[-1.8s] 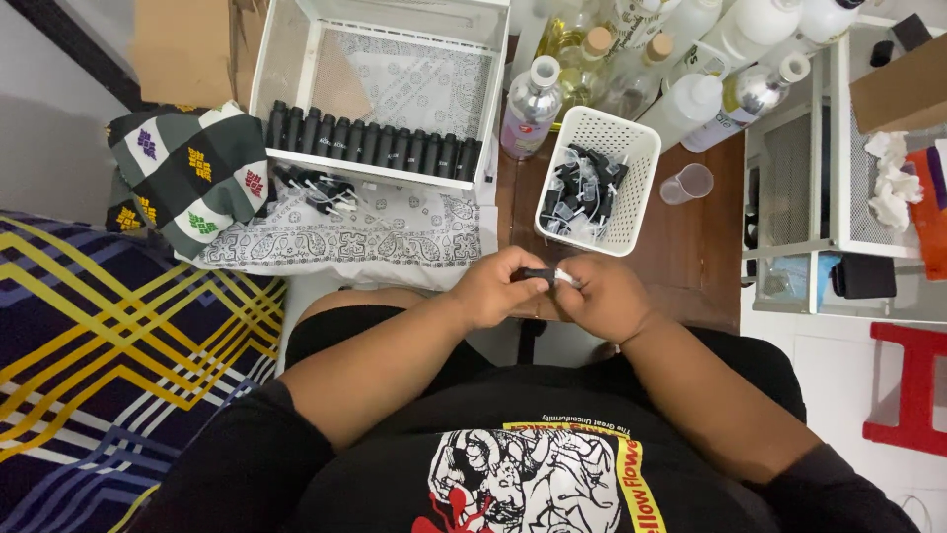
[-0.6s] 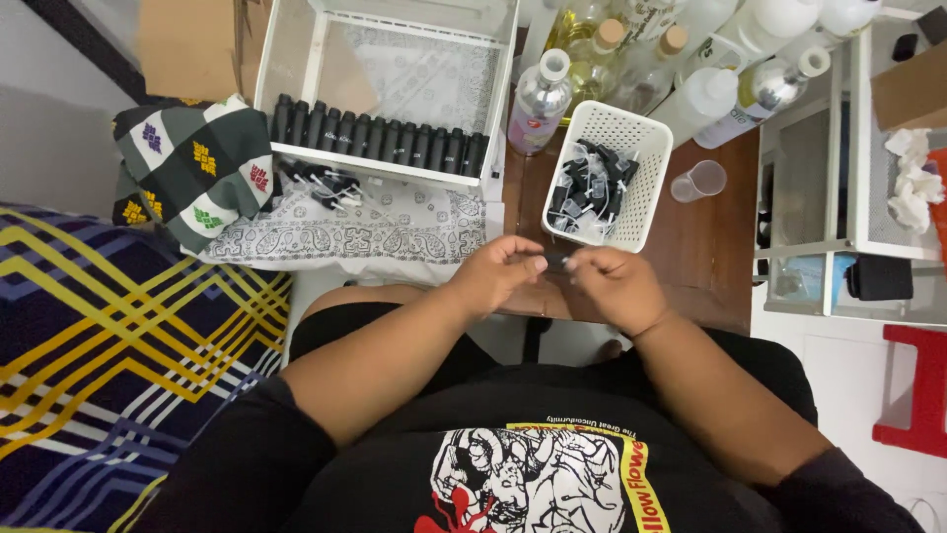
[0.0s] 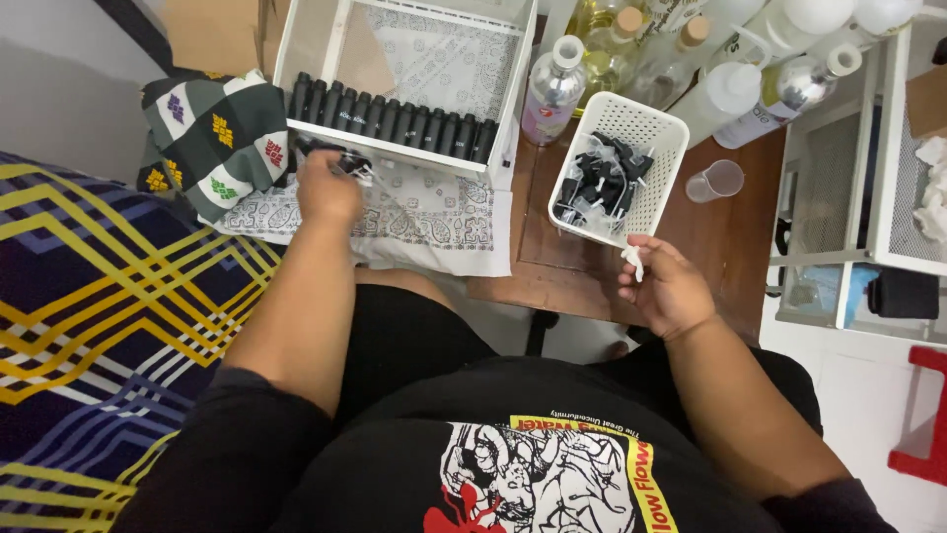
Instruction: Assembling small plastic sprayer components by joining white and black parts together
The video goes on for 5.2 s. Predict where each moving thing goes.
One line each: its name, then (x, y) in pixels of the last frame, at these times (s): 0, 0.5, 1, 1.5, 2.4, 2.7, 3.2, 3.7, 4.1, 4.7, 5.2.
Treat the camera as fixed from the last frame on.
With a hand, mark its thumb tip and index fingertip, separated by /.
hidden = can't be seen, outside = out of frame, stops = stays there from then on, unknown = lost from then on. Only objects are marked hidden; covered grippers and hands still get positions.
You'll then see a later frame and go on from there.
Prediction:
small crumpled white tissue: (633, 261) (632, 264) (627, 267) (602, 317) (646, 344) (635, 327) (595, 335) (629, 307) (657, 284) hidden hidden
black sprayer pump head: hidden hidden (301, 168) (595, 245) (619, 317) (623, 303) (591, 315) (587, 331) (525, 250) (472, 244) (450, 241)
thin translucent dip tube: hidden hidden (280, 128) (552, 241) (575, 293) (573, 289) hidden hidden hidden (515, 305) (494, 281)
left hand: (346, 181)/(340, 162) (337, 182)/(339, 176) (292, 146)/(303, 140) (517, 218)/(528, 227) (550, 267)/(557, 273) (553, 272)/(561, 277) (598, 333)/(594, 301) (601, 348)/(572, 336) (524, 241)/(540, 255) (460, 218)/(487, 245) (435, 220)/(462, 238)
right hand: (638, 254)/(631, 241) (636, 256)/(628, 242) (629, 256)/(619, 247) (608, 298)/(581, 305) (643, 311)/(629, 343) (634, 286)/(616, 326) (580, 305)/(587, 331) (589, 332)/(607, 353) (665, 254)/(648, 273) (633, 280)/(640, 284) (628, 280)/(641, 278)

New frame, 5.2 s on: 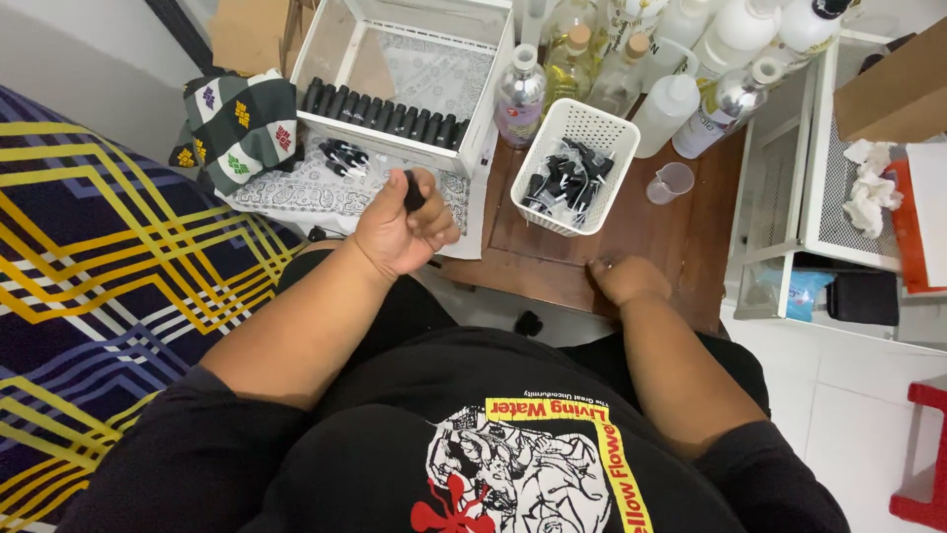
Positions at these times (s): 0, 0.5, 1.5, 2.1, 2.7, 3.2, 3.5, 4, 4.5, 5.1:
small crumpled white tissue: hidden hidden hidden (621, 252) (609, 247) (545, 263) (544, 273) (570, 265) (587, 234) (558, 266)
black sprayer pump head: (413, 192) (412, 178) (389, 183) (397, 188) (430, 176) (522, 256) (530, 264) (509, 233) (496, 215) (534, 278)
thin translucent dip tube: (455, 240) (440, 220) (426, 220) (434, 225) (451, 215) (490, 229) (512, 237) (548, 249) (548, 200) (579, 247)
left hand: (401, 172)/(424, 192) (390, 156)/(423, 168) (379, 165)/(394, 178) (390, 168)/(399, 179) (432, 178)/(441, 176) (532, 264)/(528, 251) (529, 260)/(527, 256) (508, 226)/(508, 222) (493, 217)/(489, 208) (539, 287)/(533, 275)
right hand: (589, 262)/(607, 267) (591, 259)/(609, 263) (597, 250)/(620, 261) (605, 242)/(623, 258) (617, 243)/(606, 233) (541, 275)/(545, 253) (541, 276)/(546, 265) (563, 267)/(570, 260) (588, 240)/(586, 234) (563, 258)/(563, 261)

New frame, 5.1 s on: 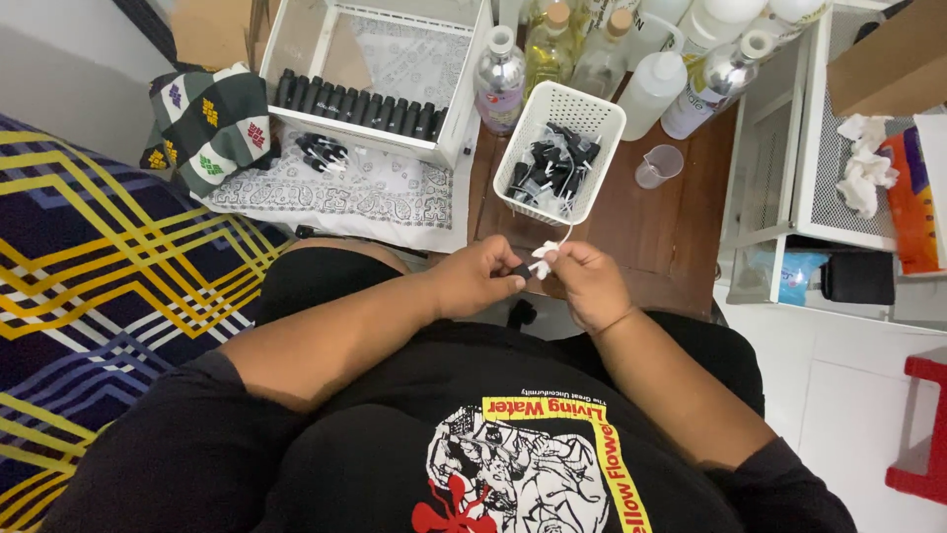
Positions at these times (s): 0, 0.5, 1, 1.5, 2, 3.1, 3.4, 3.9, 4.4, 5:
small crumpled white tissue: (543, 259) (605, 223) (596, 212) (588, 189) (508, 248) (504, 281) (513, 283) (524, 278) (610, 225) (601, 255)
black sprayer pump head: (519, 272) (517, 296) (489, 260) (479, 250) (496, 275) (509, 260) (512, 263) (516, 261) (508, 215) (522, 170)
thin translucent dip tube: (564, 238) (621, 198) (613, 186) (570, 178) hidden hidden hidden hidden hidden hidden
left hand: (524, 281)/(518, 269) (516, 302)/(517, 288) (488, 255)/(502, 248) (473, 244)/(479, 233) (495, 269)/(503, 261) (505, 261)/(512, 239) (509, 265)/(517, 240) (514, 257)/(518, 241) (502, 207)/(496, 215) (512, 169)/(522, 183)
right hand: (548, 250)/(548, 254) (605, 219)/(602, 219) (596, 210)/(593, 212) (590, 196)/(592, 192) (513, 244)/(511, 232) (511, 281)/(510, 271) (519, 282)/(519, 274) (527, 273)/(528, 266) (617, 218)/(615, 219) (596, 232)/(602, 240)

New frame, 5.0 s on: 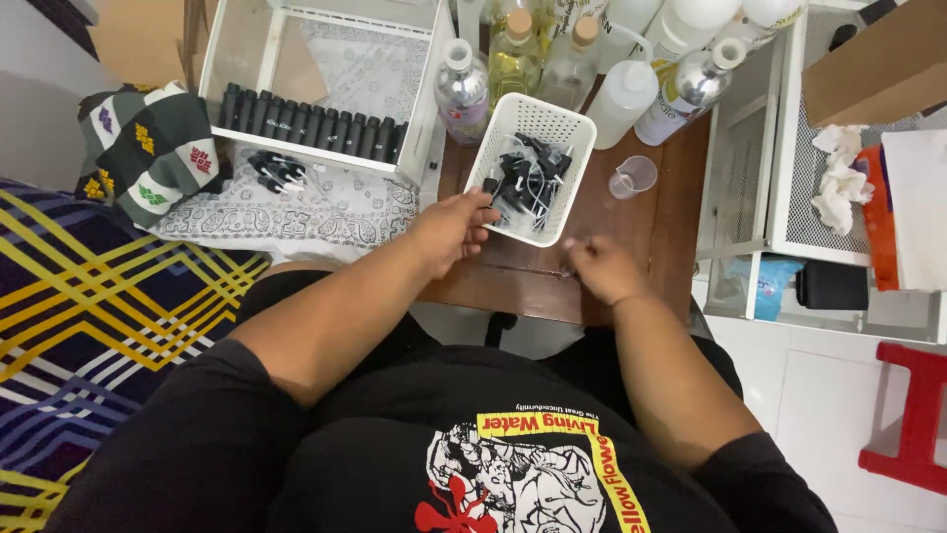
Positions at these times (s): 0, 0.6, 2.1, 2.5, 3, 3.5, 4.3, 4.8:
small crumpled white tissue: (576, 273) (567, 307) (499, 275) (488, 278) (479, 263) (477, 274) (479, 264) (477, 272)
small clear plastic cap: (567, 269) (528, 280) (459, 274) (459, 275) (452, 268) (452, 279) (448, 264) hidden
left hand: (479, 188)/(491, 201) (483, 248)/(490, 260) (478, 270)/(480, 263) (478, 266)/(482, 264) (470, 269)/(472, 258) (473, 286)/(476, 265) (463, 265)/(469, 265) (467, 276)/(474, 261)
right hand: (570, 247)/(578, 252) (535, 275)/(530, 271) (488, 275)/(483, 265) (484, 282)/(476, 266) (486, 270)/(486, 254) (484, 275)/(485, 264) (488, 268)/(491, 257) (487, 275)/(489, 270)

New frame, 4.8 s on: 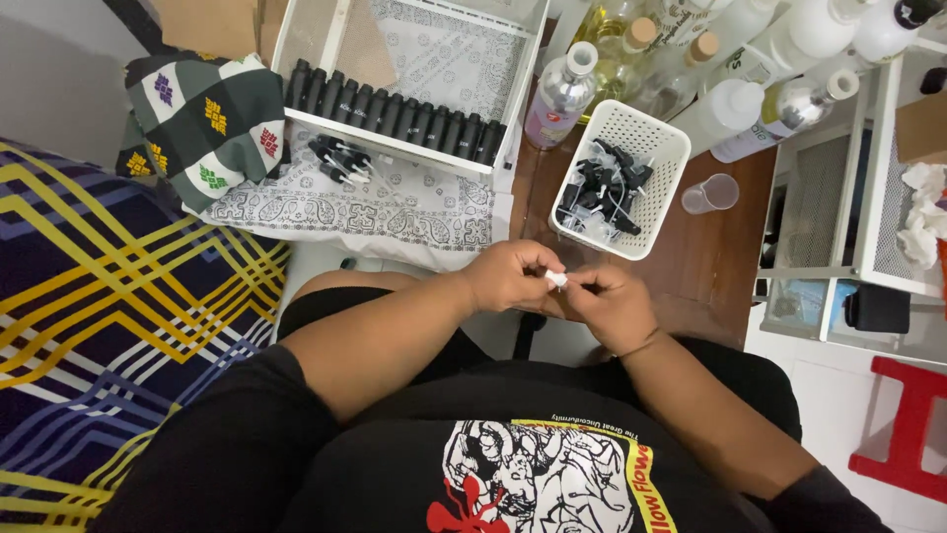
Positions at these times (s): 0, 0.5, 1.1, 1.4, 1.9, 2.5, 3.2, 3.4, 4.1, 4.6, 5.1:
small crumpled white tissue: (556, 278) (556, 290) (569, 303) (575, 311) (590, 298) (595, 301) (602, 305) (594, 297) (623, 274) (603, 279) (587, 296)
left hand: (554, 284)/(561, 269) (556, 272)/(556, 274) (577, 321)/(574, 298) (578, 290)/(562, 308) (618, 330)/(604, 288) (626, 332)/(614, 304) (606, 304)/(586, 310) (614, 323)/(605, 306) (593, 217)/(574, 189) (445, 201)/(435, 185) (321, 182)/(312, 169)
right hand: (567, 283)/(568, 277) (564, 291)/(564, 286) (581, 308)/(578, 307) (586, 313)/(585, 310) (599, 311)/(600, 306) (606, 307)/(605, 304) (607, 308)/(608, 303) (605, 302)/(606, 301) (626, 282)/(642, 286) (608, 284)/(613, 270) (596, 295)/(584, 291)

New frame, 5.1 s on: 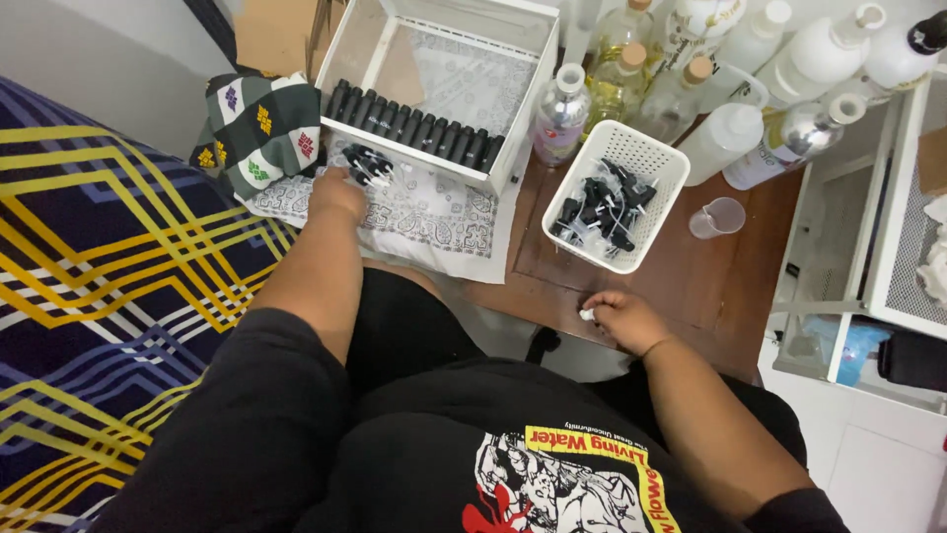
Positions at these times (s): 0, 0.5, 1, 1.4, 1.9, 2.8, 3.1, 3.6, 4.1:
small crumpled white tissue: (587, 314) (591, 316) (595, 316) (598, 305) (617, 298) hidden hidden hidden hidden
black sprayer pump with dip tube: hidden hidden hidden (359, 170) (501, 259) (575, 347) (570, 335) (585, 346) (602, 318)
left hand: (352, 188)/(348, 177) (356, 160)/(337, 155) (360, 170)/(346, 173) (355, 156)/(361, 162) (491, 248)/(501, 239) (584, 338)/(556, 352) (575, 319)/(551, 336) (588, 334)/(556, 348) (549, 309)/(549, 282)
right hand: (597, 314)/(586, 309) (599, 312)/(588, 310) (603, 312)/(592, 309) (606, 309)/(595, 298) (626, 303)/(612, 283) (549, 353)/(556, 355) (558, 347)/(586, 342) (563, 357)/(577, 352) (589, 324)/(588, 327)

